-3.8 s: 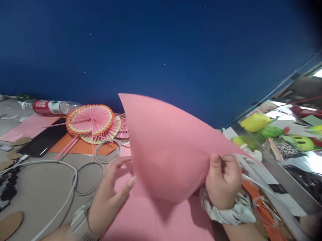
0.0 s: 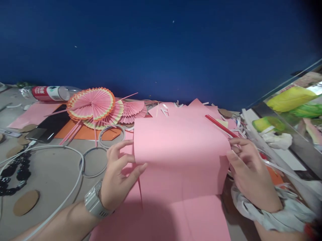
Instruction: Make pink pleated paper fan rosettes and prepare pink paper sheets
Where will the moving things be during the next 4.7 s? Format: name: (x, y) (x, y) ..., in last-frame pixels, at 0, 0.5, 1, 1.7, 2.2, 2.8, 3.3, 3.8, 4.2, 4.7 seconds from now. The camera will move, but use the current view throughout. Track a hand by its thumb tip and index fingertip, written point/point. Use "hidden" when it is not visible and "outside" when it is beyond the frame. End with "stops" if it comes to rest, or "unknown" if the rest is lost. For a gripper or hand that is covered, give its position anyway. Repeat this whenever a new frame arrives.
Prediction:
pink paper sheet: (181, 151) (195, 177) (186, 227) (192, 208) (188, 208) (191, 216) (191, 216) (191, 214) (193, 216) (193, 217)
left hand: (141, 162)/(138, 165) (154, 207)/(152, 195) (168, 181)/(144, 189) (167, 179)/(160, 182) (163, 175)/(157, 185) (162, 177)/(156, 190) (163, 171)/(153, 185) (160, 170)/(155, 183) (160, 169)/(155, 183) (159, 170)/(152, 183)

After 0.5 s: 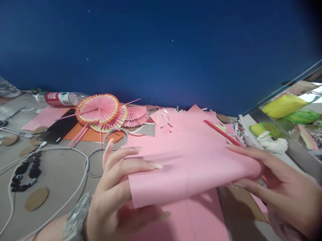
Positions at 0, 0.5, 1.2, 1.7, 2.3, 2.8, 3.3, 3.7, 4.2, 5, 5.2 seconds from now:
pink paper sheet: (191, 173) (184, 220) (191, 206) (187, 206) (189, 212) (189, 213) (190, 211) (192, 213) (192, 214) (197, 222) (195, 222)
left hand: (155, 200)/(154, 186) (168, 180)/(146, 187) (167, 179)/(161, 183) (164, 176)/(158, 185) (162, 177)/(158, 190) (164, 172)/(155, 185) (161, 170)/(157, 183) (161, 170)/(156, 183) (160, 171)/(153, 183) (163, 173)/(156, 184) (163, 174)/(157, 184)

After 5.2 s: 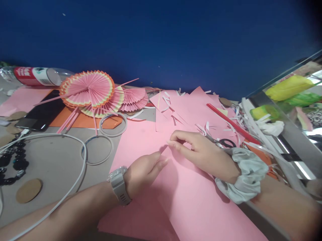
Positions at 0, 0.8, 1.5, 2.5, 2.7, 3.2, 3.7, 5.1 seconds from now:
pink paper sheet: (204, 202) (202, 203) (209, 200) (210, 190) (211, 190) (205, 186) (204, 183) (192, 199)
left hand: (168, 158)/(161, 169) (168, 159)/(158, 169) (165, 157)/(157, 167) (164, 151)/(155, 163) (163, 151)/(155, 163) (160, 150)/(158, 161) (162, 153)/(156, 144) (127, 159)/(125, 171)
right hand: (172, 142)/(176, 150) (171, 141)/(176, 150) (174, 148)/(191, 154) (204, 154)/(196, 149) (210, 155)/(201, 153) (225, 154)/(221, 161) (231, 160)/(239, 171) (203, 164)/(198, 171)

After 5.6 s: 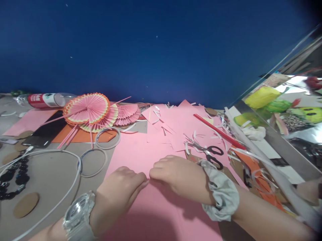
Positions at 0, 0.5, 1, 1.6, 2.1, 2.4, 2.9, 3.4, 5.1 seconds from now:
pink paper sheet: (161, 211) (158, 208) (156, 210) (171, 212) (172, 212) (169, 211) (170, 213) (172, 208) (163, 208)
left hand: (147, 181)/(138, 194) (142, 182)/(135, 195) (143, 184)/(135, 197) (143, 181)/(139, 187) (138, 174)/(129, 189) (135, 171)/(134, 183) (138, 177)/(139, 188) (138, 177)/(140, 178) (131, 163)/(129, 172)
right hand: (156, 178)/(158, 184) (180, 168)/(180, 174) (199, 152)/(194, 157) (178, 175)/(177, 178) (179, 177)/(181, 182) (173, 172)/(174, 177) (144, 179)/(150, 184) (153, 176)/(152, 180) (204, 178)/(206, 185)

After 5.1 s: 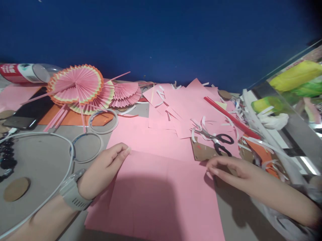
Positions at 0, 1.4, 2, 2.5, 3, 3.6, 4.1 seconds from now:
pink paper sheet: (164, 197) (185, 207) (164, 203) (165, 200) (167, 202) (167, 201) (170, 194)
left hand: (129, 150)/(127, 159) (139, 168)/(147, 168) (138, 168)/(139, 174) (140, 168)/(142, 172) (139, 168)/(138, 172) (139, 165)/(137, 170) (138, 160)/(135, 167)
right hand: (211, 168)/(211, 174) (202, 203)/(189, 176) (155, 176)/(148, 172) (172, 158)/(170, 165) unknown

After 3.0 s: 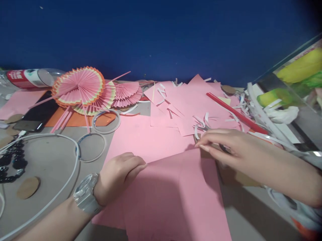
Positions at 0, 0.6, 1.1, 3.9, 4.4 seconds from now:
pink paper sheet: (171, 199) (172, 198) (174, 191) (163, 155) (165, 186)
left hand: (143, 166)/(142, 170) (142, 163)/(141, 169) (141, 158)/(139, 165) (130, 151)/(132, 143) (122, 156)/(129, 151)

